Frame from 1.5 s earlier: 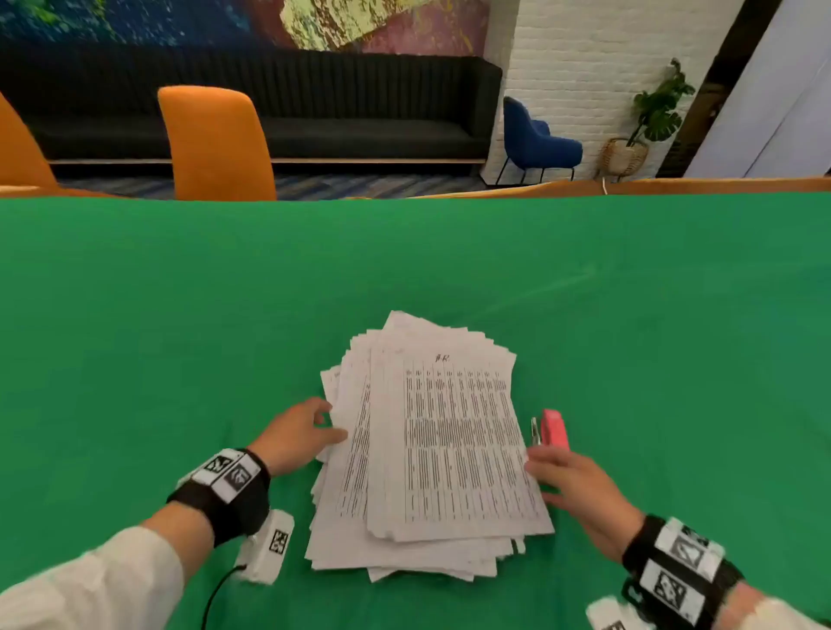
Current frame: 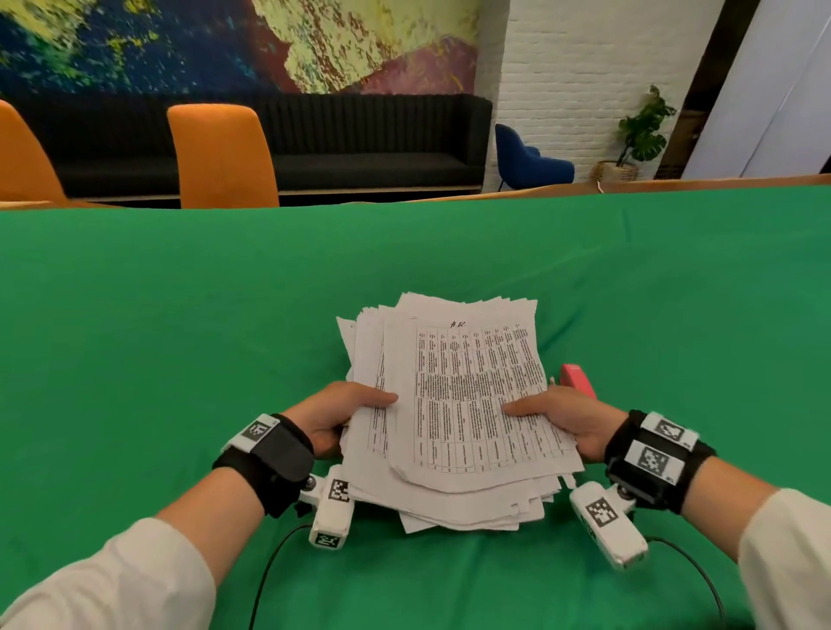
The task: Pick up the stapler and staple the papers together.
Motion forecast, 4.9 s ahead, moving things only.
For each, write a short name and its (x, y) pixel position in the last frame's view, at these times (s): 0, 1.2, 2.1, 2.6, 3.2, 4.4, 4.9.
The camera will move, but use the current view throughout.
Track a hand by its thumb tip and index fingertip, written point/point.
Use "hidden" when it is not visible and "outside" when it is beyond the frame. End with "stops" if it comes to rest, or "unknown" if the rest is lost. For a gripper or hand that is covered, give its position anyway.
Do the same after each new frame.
pink stapler: (576, 382) hidden (431, 386) (364, 426) (277, 392) (338, 408) (414, 412)
large messy pile of papers: (448, 413) (566, 366) (577, 395) stops
set of printed sheets marked H.R.: (470, 396) (608, 344) (628, 445) (601, 436) (471, 477) (479, 466) (479, 466)
left hand: (394, 407)/(402, 402) (515, 395)/(517, 367) (460, 359)/(464, 367) (379, 443)/(375, 415) (258, 379)/(250, 368) (327, 424)/(316, 415) (403, 412)/(404, 401)
right hand: (507, 415)/(500, 413) (710, 362)/(713, 374) (443, 355)/(441, 359) (535, 446)/(541, 377) (394, 526)/(365, 445) (431, 493)/(411, 404) (441, 485)/(435, 377)

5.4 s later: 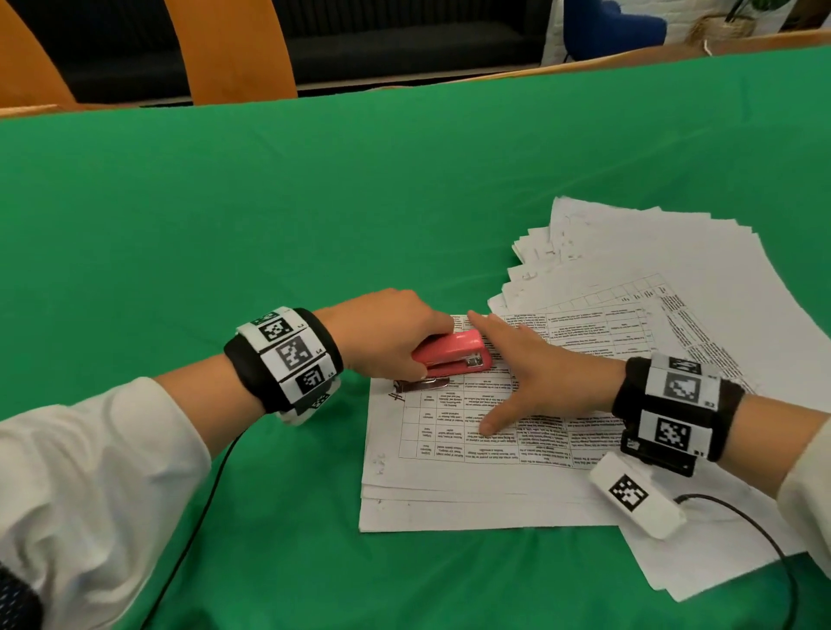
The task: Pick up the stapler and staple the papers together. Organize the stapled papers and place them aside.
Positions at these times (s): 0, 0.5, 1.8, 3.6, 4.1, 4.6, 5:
pink stapler: (445, 356) (446, 361) (414, 331) (447, 357) (447, 357) (447, 357) (436, 378)
left hand: (427, 364)/(429, 348) (427, 367)/(434, 349) (442, 328)/(394, 332) (600, 499)/(603, 435) (596, 487)/(602, 429) (595, 470)/(599, 422) (469, 365)/(457, 318)
right hand: (477, 424)/(467, 310) (470, 430)/(456, 322) (440, 344)/(429, 352) outside unknown

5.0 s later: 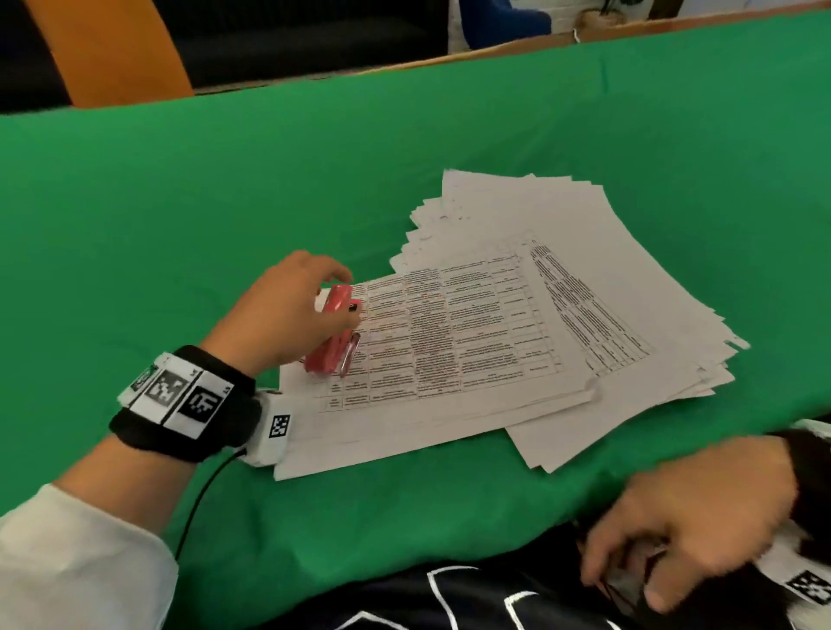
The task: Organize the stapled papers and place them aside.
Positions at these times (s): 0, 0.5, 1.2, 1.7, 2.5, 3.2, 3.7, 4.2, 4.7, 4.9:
pink stapler: (335, 333) (289, 333) (123, 362) (10, 421) stops
set of printed sheets marked H.R.: (435, 357) (435, 357) (427, 381) (419, 397) (232, 218) (239, 315) (183, 221) (199, 237) (216, 219) (207, 221)
left hand: (365, 318)/(353, 280) (298, 337)/(289, 338) (188, 360)/(183, 310) (277, 452)/(264, 415) (88, 171)/(75, 144) (118, 182)/(36, 119) (87, 152)/(7, 57) (99, 177)/(53, 128) (160, 218)/(94, 151) (117, 169)/(59, 100)
right hand: (650, 610)/(582, 589) (370, 277)/(376, 259) (355, 353)/(357, 300) (365, 355)/(355, 299) (381, 154)/(364, 127) (321, 145)/(321, 113) (298, 74)/(295, 29) (311, 76)/(306, 68) (307, 120)/(299, 104) (298, 95)/(293, 83)

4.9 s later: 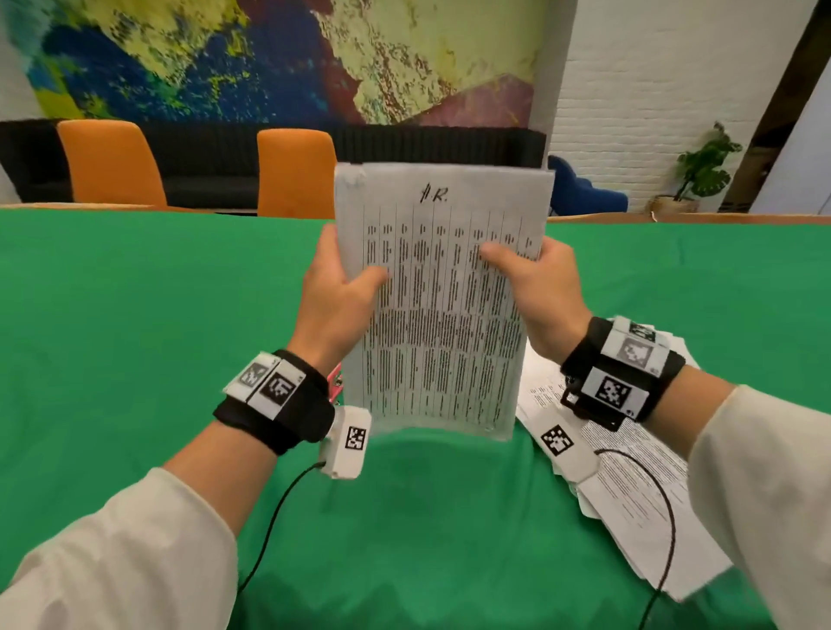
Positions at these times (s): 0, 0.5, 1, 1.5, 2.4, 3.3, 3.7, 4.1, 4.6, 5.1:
pink stapler: (335, 383) (335, 383) hidden hidden hidden hidden hidden (324, 393) (336, 350) (363, 260)
set of printed sheets marked H.R.: (439, 305) (441, 295) (442, 294) (446, 322) (449, 326) (448, 331) (457, 424) (460, 433) stops
left hand: (381, 269)/(370, 232) (376, 222)/(370, 192) (377, 245)/(374, 220) (389, 267)/(385, 256) (397, 322)/(406, 313) (402, 338)/(409, 325) (375, 382)/(373, 369) (334, 400)/(308, 381) (333, 352)/(324, 326) (379, 248)/(358, 246)
right hand: (489, 246)/(485, 238) (495, 200)/(494, 196) (490, 231)/(488, 219) (484, 270)/(484, 256) (483, 295)/(483, 282) (486, 299)/(481, 289) (488, 375)/(476, 373) (488, 393)/(481, 397) stops

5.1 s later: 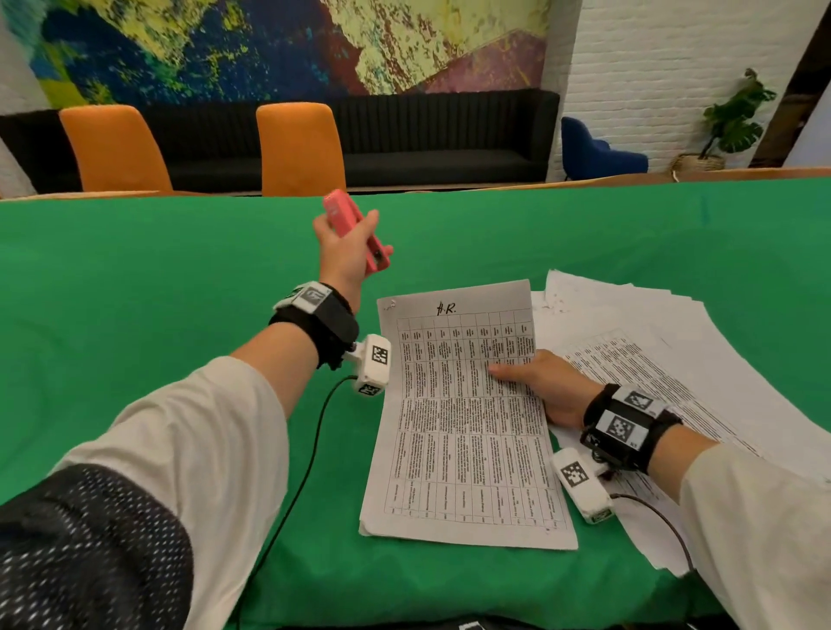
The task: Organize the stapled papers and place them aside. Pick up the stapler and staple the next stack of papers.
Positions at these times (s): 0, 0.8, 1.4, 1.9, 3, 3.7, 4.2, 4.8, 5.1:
pink stapler: (356, 231) (387, 271) (387, 274) (379, 282) (261, 370) stops
set of printed sheets marked H.R.: (465, 410) (470, 411) (470, 411) (472, 412) (464, 369) (401, 279) (402, 314) (394, 316) (394, 316)
set of sheets with printed table: hidden hidden hidden hidden hidden (624, 432) (619, 446) (600, 441) (559, 445)
left hand: (375, 219)/(353, 218) (392, 255)/(390, 279) (391, 258)/(389, 283) (387, 255)/(385, 283) (403, 362)/(390, 331) (351, 298)/(345, 276) (375, 318)/(356, 301) (459, 329)/(450, 364) (466, 369)/(473, 363)
right hand: (489, 370)/(482, 369) (491, 368)/(486, 367) (491, 368)/(486, 366) (492, 370)/(486, 366) (507, 330)/(491, 321) (537, 378)/(551, 344) (522, 441)/(532, 371) (540, 378)/(547, 404) (499, 437)/(484, 415)

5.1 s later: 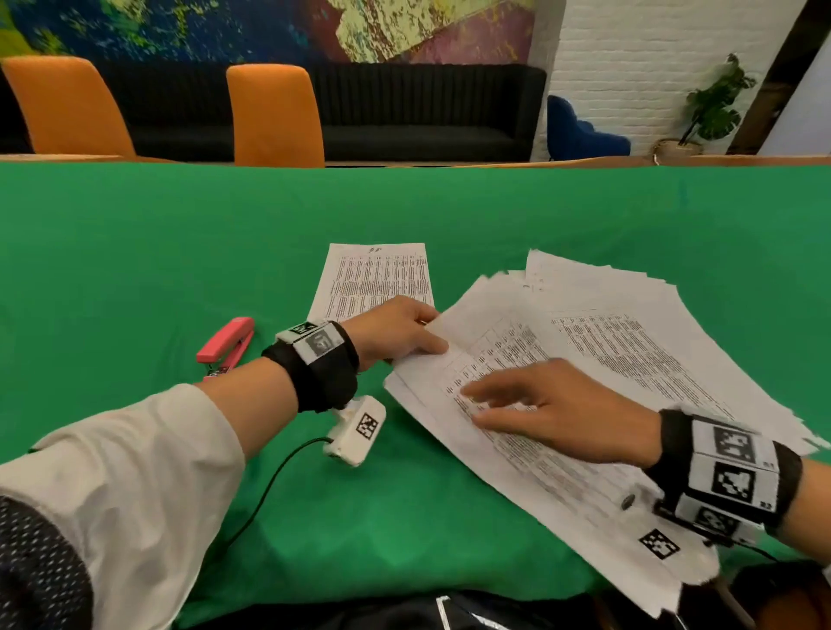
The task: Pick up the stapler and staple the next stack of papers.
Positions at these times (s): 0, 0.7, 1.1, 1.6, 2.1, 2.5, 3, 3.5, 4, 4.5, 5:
pink stapler: (226, 344) (226, 344) (226, 344) (226, 344) (219, 356) (312, 389) (315, 400) (362, 373) (375, 377) (382, 393) (383, 384)
set of sheets with printed table: (532, 422) (473, 411) (463, 421) (457, 430) stops
left hand: (443, 347)/(450, 340) (365, 366)/(368, 362) (353, 399)/(360, 383) (282, 319)/(270, 303) (237, 339)/(207, 352) (304, 377)/(328, 369) (358, 377)/(334, 374) (355, 375)/(362, 361) (373, 377)/(377, 365) (371, 378)/(379, 373) (366, 377)/(373, 370)
right hand: (473, 414)/(459, 392) (477, 336)/(469, 332) (392, 384)/(377, 345) (383, 452)/(366, 391) (379, 453)/(360, 401) (391, 452)/(366, 394) (412, 458)/(393, 375) (412, 456)/(412, 368) (422, 450)/(412, 352) (439, 446)/(433, 351) (437, 446)/(432, 350)

